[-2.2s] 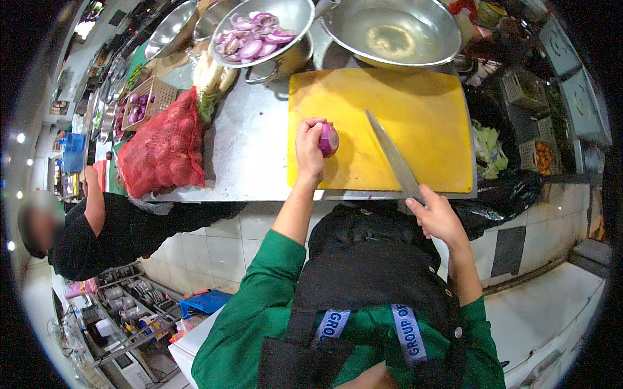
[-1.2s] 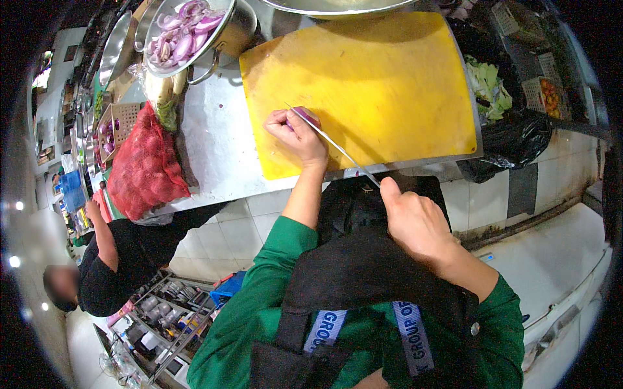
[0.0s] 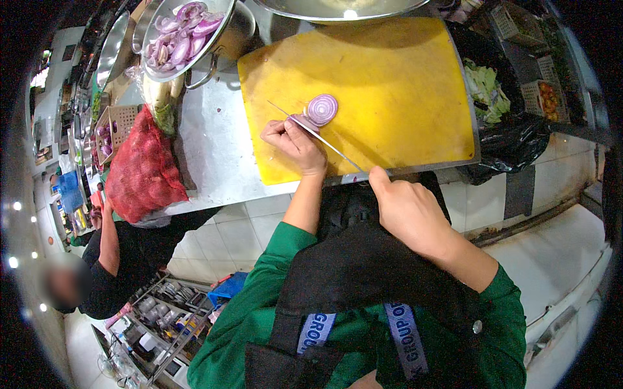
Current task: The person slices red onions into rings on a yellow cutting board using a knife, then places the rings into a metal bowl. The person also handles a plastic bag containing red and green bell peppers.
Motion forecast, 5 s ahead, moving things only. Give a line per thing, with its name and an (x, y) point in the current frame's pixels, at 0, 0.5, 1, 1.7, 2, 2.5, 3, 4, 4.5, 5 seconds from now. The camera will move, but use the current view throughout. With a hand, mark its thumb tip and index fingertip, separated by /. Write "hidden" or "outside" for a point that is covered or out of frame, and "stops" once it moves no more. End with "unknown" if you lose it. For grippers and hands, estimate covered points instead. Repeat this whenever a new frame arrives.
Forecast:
white-handled chef's knife: (341, 156) (331, 149) (324, 130) (330, 147) (318, 133) (330, 137) (341, 155) (317, 130) (379, 97) (398, 82)
red onion: (302, 124) (303, 125) (302, 127) (302, 126) (301, 126) (301, 127) (299, 125) (297, 127) (279, 149) (279, 149)
left hand: (286, 122)/(286, 125) (291, 124)/(288, 128) (287, 124)/(286, 128) (288, 124)/(288, 127) (292, 124)/(290, 127) (289, 123)/(287, 125) (290, 123)/(290, 125) (291, 124)/(289, 126) (325, 128)/(299, 102) (322, 130)/(307, 87)
right hand: (385, 191)/(385, 186) (370, 181)/(372, 176) (362, 163)/(359, 152) (374, 182)/(370, 169) (351, 159)/(351, 151) (356, 163)/(365, 157) (382, 187)/(382, 178) (349, 155)/(349, 146) (395, 122)/(402, 109) (335, 121)/(344, 76)

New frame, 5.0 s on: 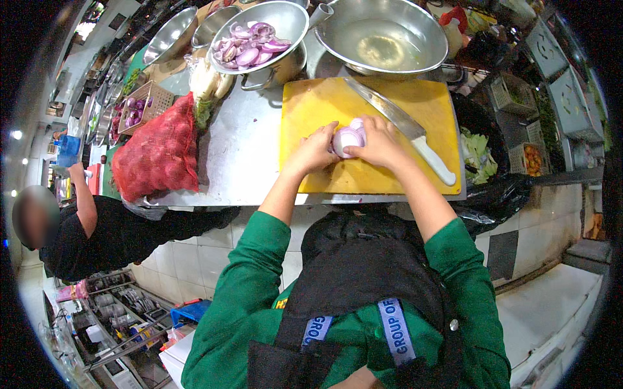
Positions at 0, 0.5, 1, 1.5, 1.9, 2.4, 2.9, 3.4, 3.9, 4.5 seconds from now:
red onion: (304, 160) (304, 160) (304, 160) (304, 160) (304, 160) (325, 158) (338, 155) (351, 159) (354, 158) (360, 160)
stack of red onion slices: (349, 141) (358, 149) (388, 115) (274, 43) (266, 52) stops
piece of onion peel: hidden hidden hidden hidden hidden (319, 153) (323, 150) (331, 149) (295, 168) (466, 125)
left hand: (338, 159)/(334, 121) (330, 148)/(333, 134) (310, 138)/(318, 129) (309, 149)/(311, 144) (306, 150)/(308, 147) (322, 148)/(324, 142) (322, 143)/(324, 137) (334, 145)/(335, 137) (284, 170)/(281, 161) (350, 168)/(361, 140)
right hand: (351, 152)/(365, 118) (361, 159)/(364, 138) (379, 114)/(383, 101) (278, 49)/(281, 33) (286, 77)/(291, 67) (325, 175)/(338, 147) (374, 166)/(374, 148) (347, 168)/(353, 154) (354, 165)/(361, 148) (458, 134)/(465, 119)

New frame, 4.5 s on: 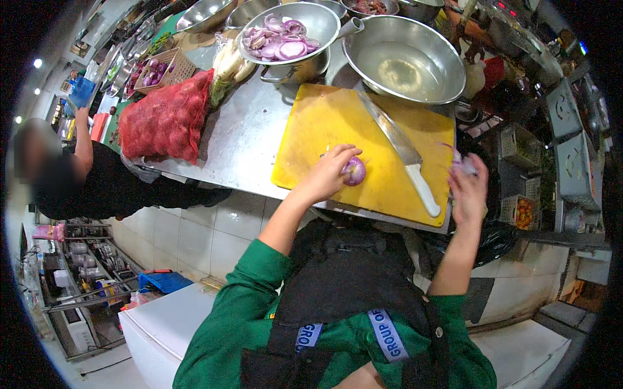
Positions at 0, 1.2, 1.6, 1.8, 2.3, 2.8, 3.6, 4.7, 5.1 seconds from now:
white-handled chef's knife: (405, 151) (405, 151) (405, 151) (405, 151) (405, 151) (405, 151) (405, 151) (411, 155) (329, 202)
red onion: (352, 172) (354, 172) (354, 171) (354, 171) (353, 171) (351, 169) (361, 172) (253, 158) (242, 154)
left hand: (343, 178)/(359, 153) (337, 175)/(354, 160) (341, 179)/(350, 160) (341, 177)/(350, 158) (340, 177)/(347, 161) (342, 162)/(347, 155) (356, 164)/(355, 152) (231, 152)/(243, 142) (222, 152)/(232, 141)
right hand: (454, 170)/(463, 158) (413, 198)/(421, 186) (402, 189)/(407, 179) (365, 185)/(369, 170) (350, 181)/(357, 159) (350, 182)/(357, 160) (368, 167)/(372, 163) (410, 181)/(417, 168) (358, 219)/(353, 209)

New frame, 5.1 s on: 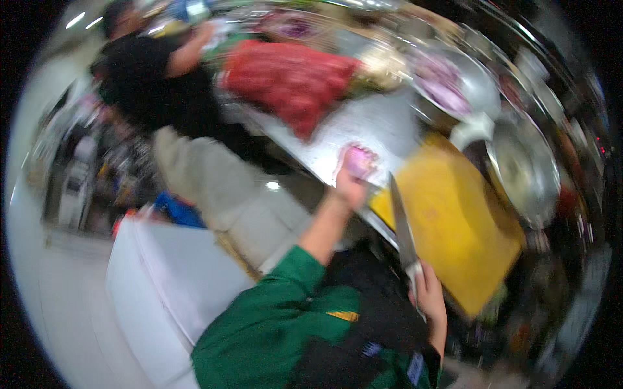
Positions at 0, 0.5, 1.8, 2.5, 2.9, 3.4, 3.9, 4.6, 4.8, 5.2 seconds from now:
white-handled chef's knife: (407, 248) (445, 265) (432, 237) (435, 240) (431, 212) (445, 250) (452, 272) (464, 279) (445, 284) (454, 293)
red onion: (359, 161) (376, 167) (417, 201) (419, 205) (416, 204) (412, 202) (433, 207) (437, 221) stops
left hand: (342, 147)/(356, 143) (367, 146)/(380, 145) (420, 188)/(416, 186) (421, 196)/(417, 196) (429, 202)/(426, 199) (410, 187)/(405, 182) (427, 209)/(441, 193) (432, 229)/(444, 206) (434, 226)/(445, 208) (429, 225)/(440, 206)
right hand: (420, 275)/(418, 264) (443, 297)/(448, 290) (424, 261)/(434, 265) (429, 265)/(438, 270) (425, 236)/(434, 236) (441, 269)/(446, 272) (444, 295)/(450, 295) (452, 294)/(457, 296) (442, 305)/(445, 306) (448, 311)/(453, 306)

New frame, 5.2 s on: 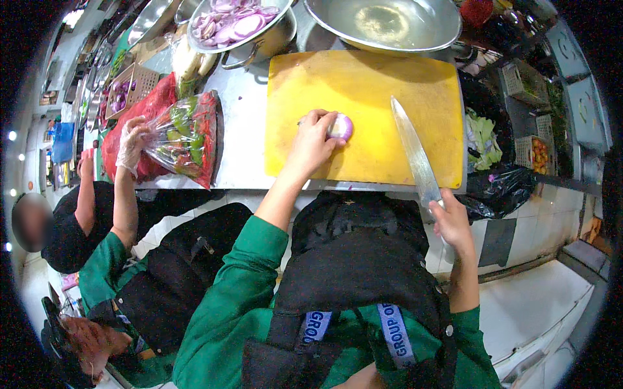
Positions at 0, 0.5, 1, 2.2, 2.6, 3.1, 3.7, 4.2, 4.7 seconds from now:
white-handled chef's knife: (424, 180) (382, 175) (369, 172) (345, 149) (344, 142) (339, 132) (373, 133) (413, 168) (377, 162)
red onion: (340, 127) (350, 134) (352, 132) (345, 133) (340, 130) (342, 128) (352, 126) (352, 125) (306, 93)
left hand: (339, 141)/(334, 115) (351, 138)/(359, 128) (352, 137)/(360, 122) (349, 145)/(335, 124) (349, 143)/(334, 120) (348, 142)/(332, 119) (364, 146)/(344, 108) (361, 140)/(346, 110) (321, 88)/(291, 75)
right hand: (433, 201)/(435, 191) (384, 193)/(391, 166) (369, 189)/(380, 165) (366, 182)/(374, 182) (365, 168)/(373, 168) (359, 161)/(365, 161) (378, 154)/(381, 152) (417, 186)/(415, 184) (393, 185)/(401, 184)

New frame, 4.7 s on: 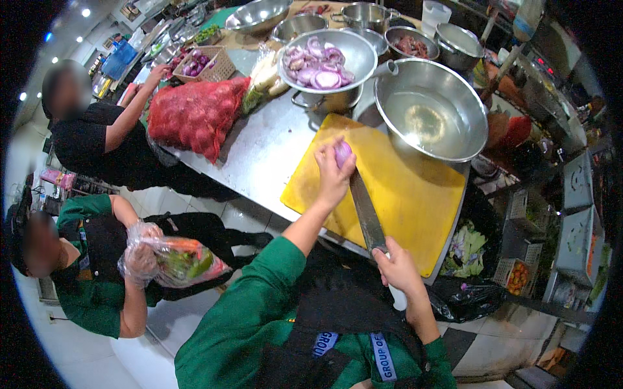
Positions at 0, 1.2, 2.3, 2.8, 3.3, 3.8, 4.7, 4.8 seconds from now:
white-handled chef's knife: (371, 229) (403, 198) (379, 181) stops
clear plastic bag of peppers: (183, 262) (183, 262) (183, 262) (183, 262) (233, 159) (229, 141) (240, 145) (237, 139)
left hand: (356, 157)/(339, 136) (248, 228)/(237, 222) (267, 242)/(257, 229) (252, 201)/(228, 182) (246, 178)/(221, 167) (261, 184)/(243, 162) (255, 172)/(256, 168) (256, 156)/(254, 148)
right hand: (375, 253)/(382, 255) (418, 227)/(426, 214) (326, 175)/(324, 166) (323, 164)/(321, 156) (286, 176)/(278, 168) (255, 152)/(246, 143) (284, 142)/(291, 136) (274, 145)/(282, 136)

